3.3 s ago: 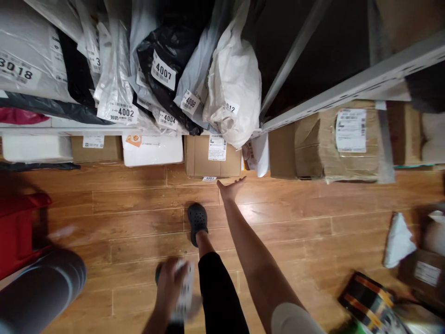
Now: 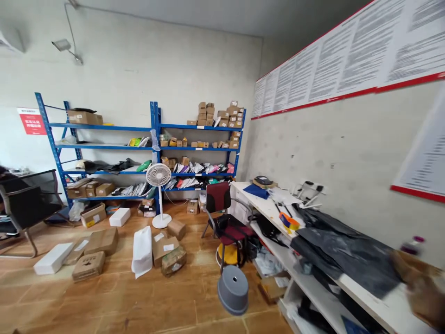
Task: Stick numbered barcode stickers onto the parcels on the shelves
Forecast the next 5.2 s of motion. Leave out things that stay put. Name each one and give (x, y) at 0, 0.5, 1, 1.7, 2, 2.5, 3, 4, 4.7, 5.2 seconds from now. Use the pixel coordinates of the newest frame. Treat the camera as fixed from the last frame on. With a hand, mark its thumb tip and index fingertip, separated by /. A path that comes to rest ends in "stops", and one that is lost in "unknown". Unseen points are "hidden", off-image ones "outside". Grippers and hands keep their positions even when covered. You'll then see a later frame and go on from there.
strip of numbered barcode stickers: hidden hidden (212, 168) (208, 148) (205, 143) (206, 138) (209, 138) (210, 137) (210, 132) (210, 130)
barcode sticker 4001: hidden hidden (213, 167) (217, 133) (214, 123) stops
barcode sticker 4003: hidden hidden hidden (209, 142) (208, 139) (209, 133) (211, 131) (215, 116) stops
barcode sticker 4004: hidden hidden hidden (209, 145) (207, 142) (208, 136) (211, 134) (212, 130) (211, 123) (217, 108)
barcode sticker 4005: hidden hidden hidden (208, 146) (205, 142) (207, 137) (210, 136) (211, 133) (211, 127) (211, 124)
barcode sticker 4006: hidden hidden hidden (208, 148) (204, 144) (206, 139) (209, 138) (210, 135) (211, 130) (211, 127)
barcode sticker 4007: hidden hidden hidden (207, 150) (203, 145) (206, 140) (209, 139) (210, 138) (210, 132) (210, 129)
barcode sticker 4008: hidden hidden hidden (207, 151) (203, 146) (205, 141) (208, 141) (209, 139) (210, 135) (210, 132)

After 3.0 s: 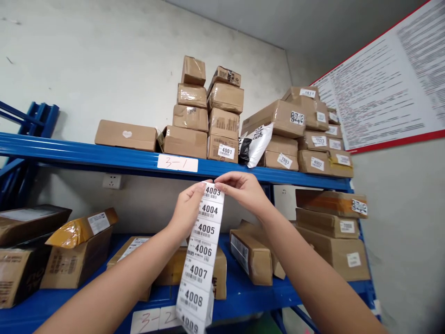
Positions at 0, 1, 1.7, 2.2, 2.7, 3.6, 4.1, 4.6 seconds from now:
strip of numbered barcode stickers: (202, 252) (205, 242) (208, 201) (208, 187) (210, 186) (212, 143) (202, 176) (202, 181)
barcode sticker 4003: (213, 193) (228, 128) stops
barcode sticker 4004: (210, 212) (219, 191) (210, 152) (232, 101) stops
barcode sticker 4005: (207, 230) (214, 209) (212, 169) (212, 150) (206, 140) (231, 79) (228, 70) (232, 67)
barcode sticker 4006: (202, 251) (209, 228) (209, 186) (211, 166) (208, 158) (206, 167) (204, 172) (206, 172)
barcode sticker 4007: (198, 273) (204, 248) (207, 203) (209, 183) (209, 175) (203, 181) (199, 185) (200, 188)
barcode sticker 4008: (193, 298) (199, 271) (206, 221) (207, 201) (210, 192) (200, 194) (193, 196) (192, 203)
barcode sticker 4009: (190, 323) (196, 292) (206, 238) (206, 217) (212, 210) hidden hidden hidden
left hand: (209, 184)/(212, 188) (220, 189)/(215, 198) (215, 154)/(209, 161) (211, 154)/(207, 159) (207, 145)/(209, 146) (207, 148)/(190, 158) (202, 154)/(188, 160) (201, 152)/(189, 161)
right hand: (214, 187)/(215, 184) (230, 127)/(232, 114) (215, 148)/(217, 149) (230, 102)/(235, 95) (208, 135)/(209, 135) (237, 78)/(242, 69) (231, 76)/(239, 61) (219, 72)/(244, 62)

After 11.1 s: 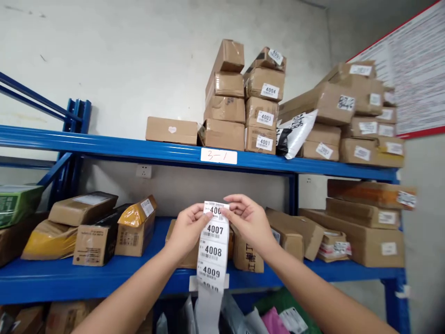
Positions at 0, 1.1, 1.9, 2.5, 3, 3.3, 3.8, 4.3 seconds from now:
strip of numbered barcode stickers: (213, 252) (208, 209) (213, 195) (210, 181) (208, 168) (209, 145) (208, 152) (207, 149)
barcode sticker 4006: (216, 211) (224, 139) stops
barcode sticker 4007: (214, 230) (213, 174) (223, 149) (228, 109) stops
barcode sticker 4008: (213, 251) (211, 191) (220, 163) (216, 151) (216, 139) (224, 108) (230, 85) (229, 85)
barcode sticker 4009: (211, 273) (210, 209) (216, 179) (215, 166) (214, 155) (223, 127) (223, 134) (220, 126)
barcode sticker 4010: (210, 288) (207, 227) (211, 196) (216, 182) (213, 171) (224, 140) (224, 151) (222, 142)
left hand: (216, 211)/(215, 212) (208, 171)/(212, 174) (222, 149)/(217, 155) (214, 155)/(214, 163) (213, 140)/(214, 145) (219, 132)/(207, 142) (218, 138)/(204, 150) (221, 134)/(216, 132)
right hand: (220, 209)/(221, 204) (224, 148)/(223, 146) (225, 146)/(229, 146) (229, 105)/(236, 97) (218, 134)/(221, 133) (227, 100)/(232, 101) (231, 86)/(234, 74) (217, 127)/(222, 123)

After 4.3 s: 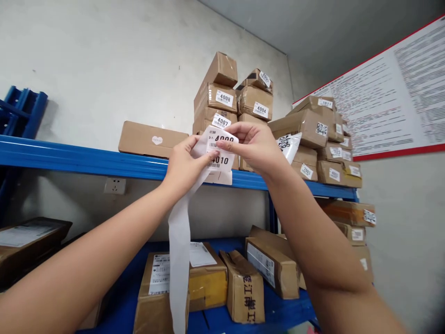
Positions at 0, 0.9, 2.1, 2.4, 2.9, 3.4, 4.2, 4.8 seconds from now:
strip of numbered barcode stickers: (202, 169) (196, 155) (196, 178) (177, 266) (125, 295) outside (4, 291) outside
flat cardboard box with heart mark: (154, 140) (154, 140) (154, 140) (154, 140) (154, 140) (147, 142) (151, 128) (143, 121)
barcode sticker 4009: (222, 142) hidden (230, 68) stops
barcode sticker 4010: (220, 161) (236, 135) (242, 137) (200, 227) (165, 207) (161, 145) (158, 145) (143, 188)
left hand: (220, 152)/(213, 149) (205, 154)/(182, 162) (209, 168)/(197, 172) (190, 206)/(198, 206) (166, 205)/(144, 223) (131, 140)/(132, 118) (132, 144)/(111, 123) (106, 185)/(90, 170)

